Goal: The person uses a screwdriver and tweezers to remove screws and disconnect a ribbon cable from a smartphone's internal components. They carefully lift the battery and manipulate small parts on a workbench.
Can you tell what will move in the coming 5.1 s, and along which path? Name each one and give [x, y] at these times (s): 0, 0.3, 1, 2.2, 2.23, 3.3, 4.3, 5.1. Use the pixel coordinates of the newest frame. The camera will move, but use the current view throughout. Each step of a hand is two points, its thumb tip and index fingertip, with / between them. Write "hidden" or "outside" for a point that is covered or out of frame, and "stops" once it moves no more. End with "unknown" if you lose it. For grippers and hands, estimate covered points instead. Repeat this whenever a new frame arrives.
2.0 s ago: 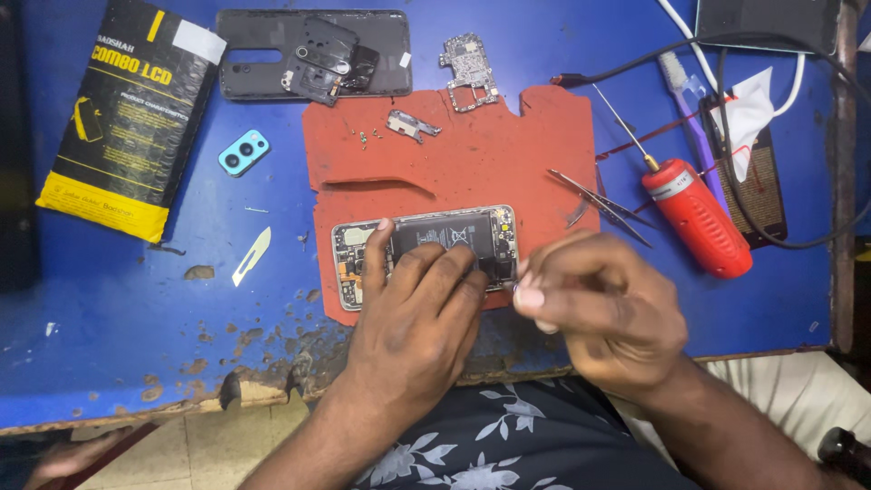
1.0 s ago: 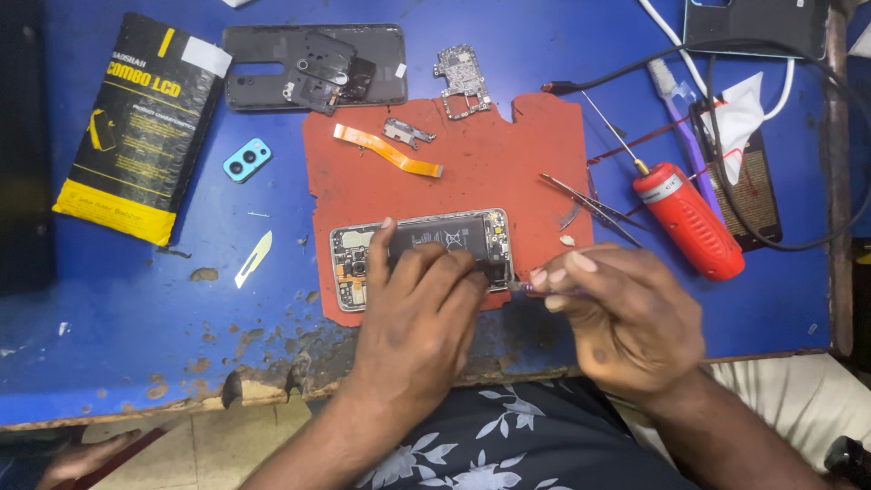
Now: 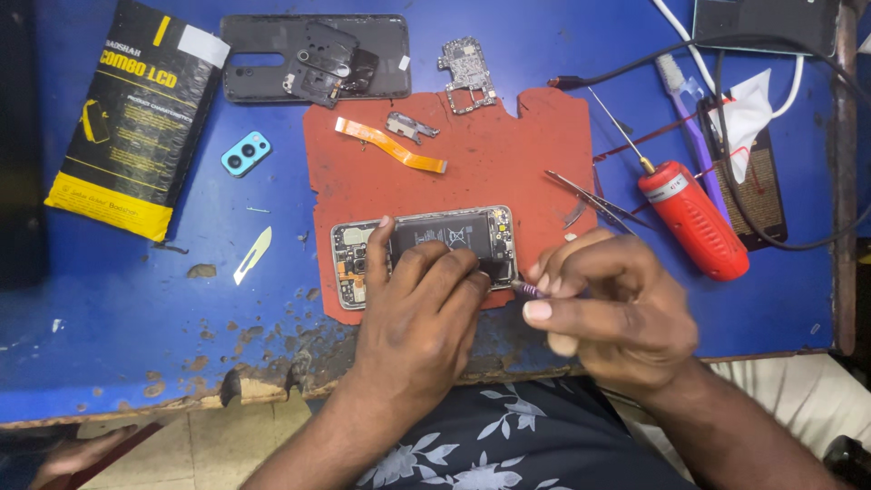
purple precision screwdriver: [548, 290] [542, 288] [543, 283] [577, 241] [571, 239] hidden [562, 256] [562, 256]
small black speaker module: [498, 268] [498, 268] [498, 268] [498, 268] [498, 268] [491, 267] [540, 288] [524, 286]
left hand: [475, 302]/[483, 277] [474, 303]/[483, 278] [474, 305]/[483, 279] [374, 207]/[392, 182] [384, 211]/[401, 186] [454, 299]/[464, 207] [508, 312]/[507, 300] [502, 305]/[500, 288]
right hand: [542, 300]/[530, 302] [542, 304]/[532, 299] [553, 288]/[540, 283] [582, 251]/[576, 216] [574, 251]/[565, 215] [507, 299]/[526, 256] [561, 290]/[577, 283] [557, 281]/[554, 286]

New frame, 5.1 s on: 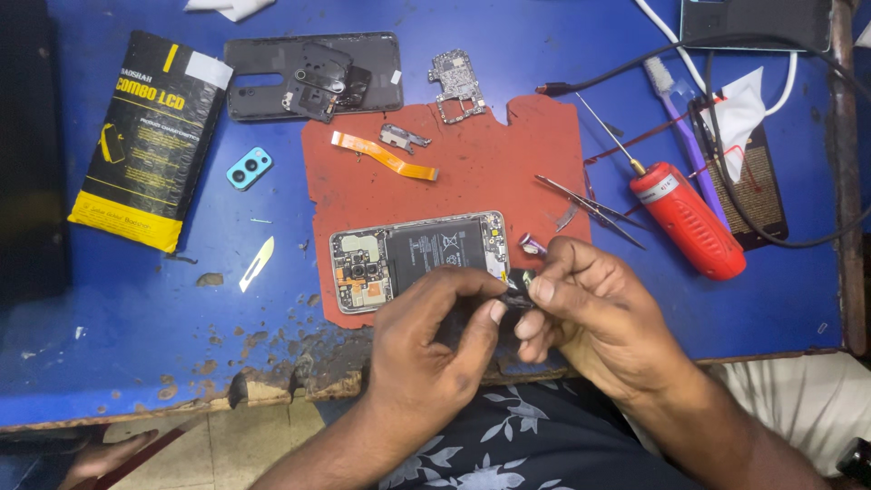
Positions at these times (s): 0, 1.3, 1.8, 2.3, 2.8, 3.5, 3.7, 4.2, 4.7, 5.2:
opened smartphone: [419, 263] [421, 263] [417, 268] [432, 245] [436, 240] [436, 240] [436, 240] [436, 240] [434, 248] [416, 249]
small black speaker module: [517, 289] [552, 205] stops
scalpel blade: [256, 264] [256, 264] [256, 264] [256, 264] [256, 264] [251, 268] [269, 276] [286, 277] [245, 268] [245, 268]
left hand: [493, 307]/[491, 291] [375, 322]/[351, 230] [380, 336]/[335, 250] [408, 315]/[361, 246] [281, 280]/[261, 269] [258, 277]/[247, 263] [263, 280]/[260, 269] [276, 283]/[274, 279] [407, 326]/[371, 249] [367, 274]/[342, 245]
right hand: [550, 283]/[548, 289] [568, 289]/[579, 265] [677, 211]/[687, 197] [649, 217]/[665, 204] [573, 261]/[571, 240] [546, 284]/[541, 262] [543, 284]/[536, 263] [538, 285]/[536, 267] [490, 294]/[481, 271] [463, 255]/[455, 233]

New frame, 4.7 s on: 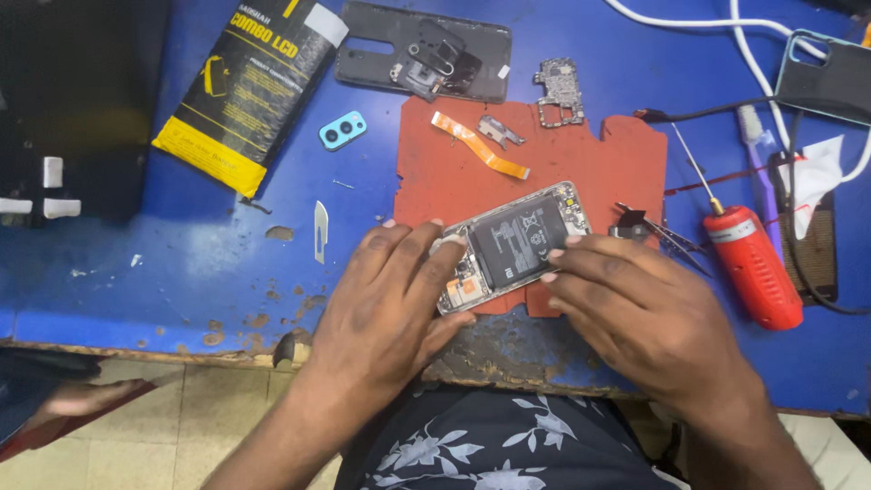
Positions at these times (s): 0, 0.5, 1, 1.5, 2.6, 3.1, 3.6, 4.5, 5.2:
opened smartphone: [506, 249] [502, 247] [510, 263] [506, 266] [507, 284] [496, 274] [520, 269] [549, 266] [548, 255]
metal tweezers: [667, 235] [667, 235] [667, 235] [667, 235] [667, 235] [669, 235] [780, 311] [590, 413] [637, 338]
left hand: [465, 321]/[455, 238] [462, 261]/[446, 227] [476, 267]/[471, 245] [476, 272]/[470, 247] [447, 307]/[450, 292] [463, 302]/[463, 278] [504, 296]/[505, 263] [542, 319]/[551, 258] [538, 298]/[550, 248]
right hand: [558, 305]/[558, 281] [550, 261]/[553, 238] [553, 282]/[549, 261] [553, 284]/[544, 262] [612, 281]/[635, 257] [656, 269]/[672, 254] [683, 282]/[715, 274] [543, 370]/[570, 372] [629, 296]/[609, 276]

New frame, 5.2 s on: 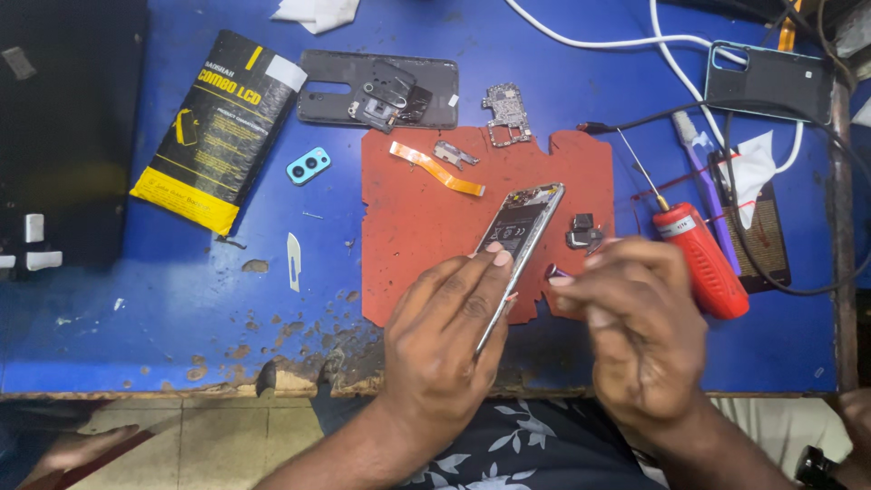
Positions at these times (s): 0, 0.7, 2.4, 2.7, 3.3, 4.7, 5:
opened smartphone: [506, 264] [490, 268] hidden [589, 365] [505, 288] stops
metal tweezers: [594, 332] [626, 276] hidden hidden [698, 297] [563, 359] [567, 357]
left hand: [500, 305]/[502, 257] [476, 302]/[485, 253] unknown
right hand: [585, 295]/[562, 278] [600, 250]/[597, 232] [815, 284]/[767, 287] [843, 295]/[795, 288] [675, 301]/[691, 274] [501, 346]/[513, 323] [503, 345]/[516, 323]

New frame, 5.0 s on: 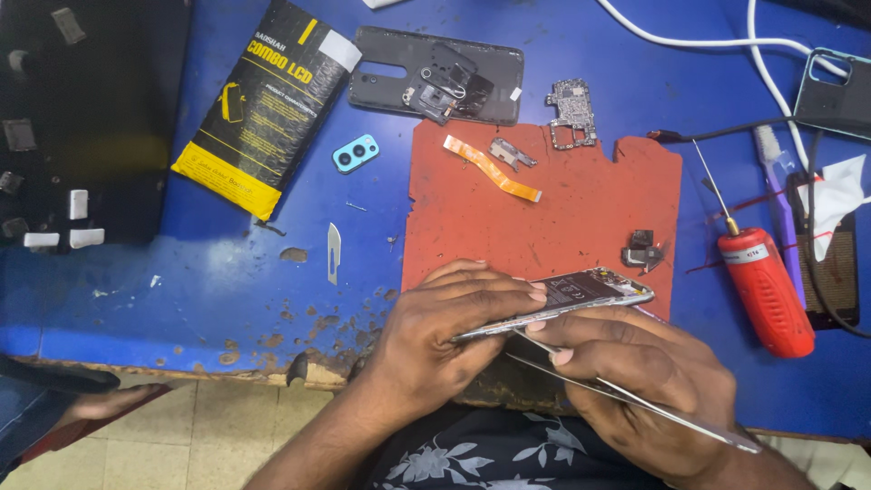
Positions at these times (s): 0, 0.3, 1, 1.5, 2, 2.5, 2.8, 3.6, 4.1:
opened smartphone: [551, 302] [552, 301] [555, 302] [556, 302] [557, 300] [558, 301] [560, 301] [560, 303] [509, 270]
metal tweezers: [630, 397] [628, 397] [628, 397] [630, 396] [618, 404] [615, 407] [612, 410] [826, 311] [843, 326]
left hand: [502, 333]/[531, 302] [504, 333]/[534, 302] [504, 334]/[532, 300] [505, 334]/[533, 300] [495, 333]/[536, 296] [502, 330]/[536, 298] [504, 330]/[537, 298] [512, 339]/[539, 300] [503, 336]/[516, 284]
right hand: [550, 368]/[571, 351] [549, 367]/[572, 348] [548, 367]/[571, 348] [552, 367]/[573, 350] [536, 369]/[557, 353] [542, 368]/[565, 354] [537, 366]/[559, 350] [807, 318]/[825, 318] [781, 325]/[799, 323]

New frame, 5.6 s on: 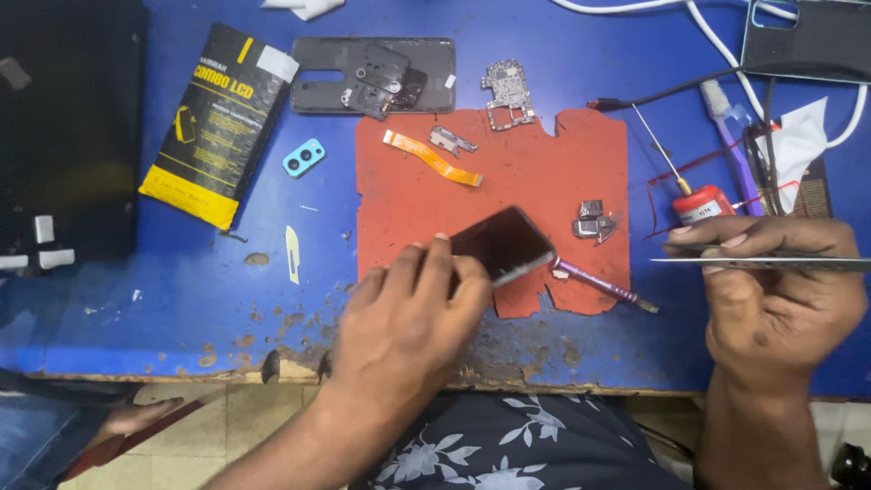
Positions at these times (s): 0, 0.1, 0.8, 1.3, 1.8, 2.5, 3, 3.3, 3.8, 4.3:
opened smartphone: [468, 264] [464, 261] [366, 191] [413, 266] [419, 280] [442, 290] [448, 292] [453, 294] [451, 292] [412, 232]
metal tweezers: [776, 260] [775, 260] [775, 258] [677, 332] [603, 401] [589, 356] [585, 358] [566, 350] [658, 387] [718, 328]
left hand: [451, 300]/[455, 262] [442, 296]/[448, 259] [367, 236]/[340, 205] [403, 285]/[424, 256] [408, 299]/[428, 269] [438, 313]/[459, 270] [447, 312]/[467, 261] [452, 318]/[469, 269] [446, 312]/[469, 271] [431, 274]/[405, 237]
right hand: [715, 248]/[748, 255] [717, 250]/[750, 256] [726, 249]/[754, 249] [620, 335]/[624, 326] [537, 405]/[541, 381] [538, 379]/[548, 345] [531, 381]/[532, 353] [532, 383]/[524, 363] [574, 387]/[605, 359] [643, 313]/[687, 297]

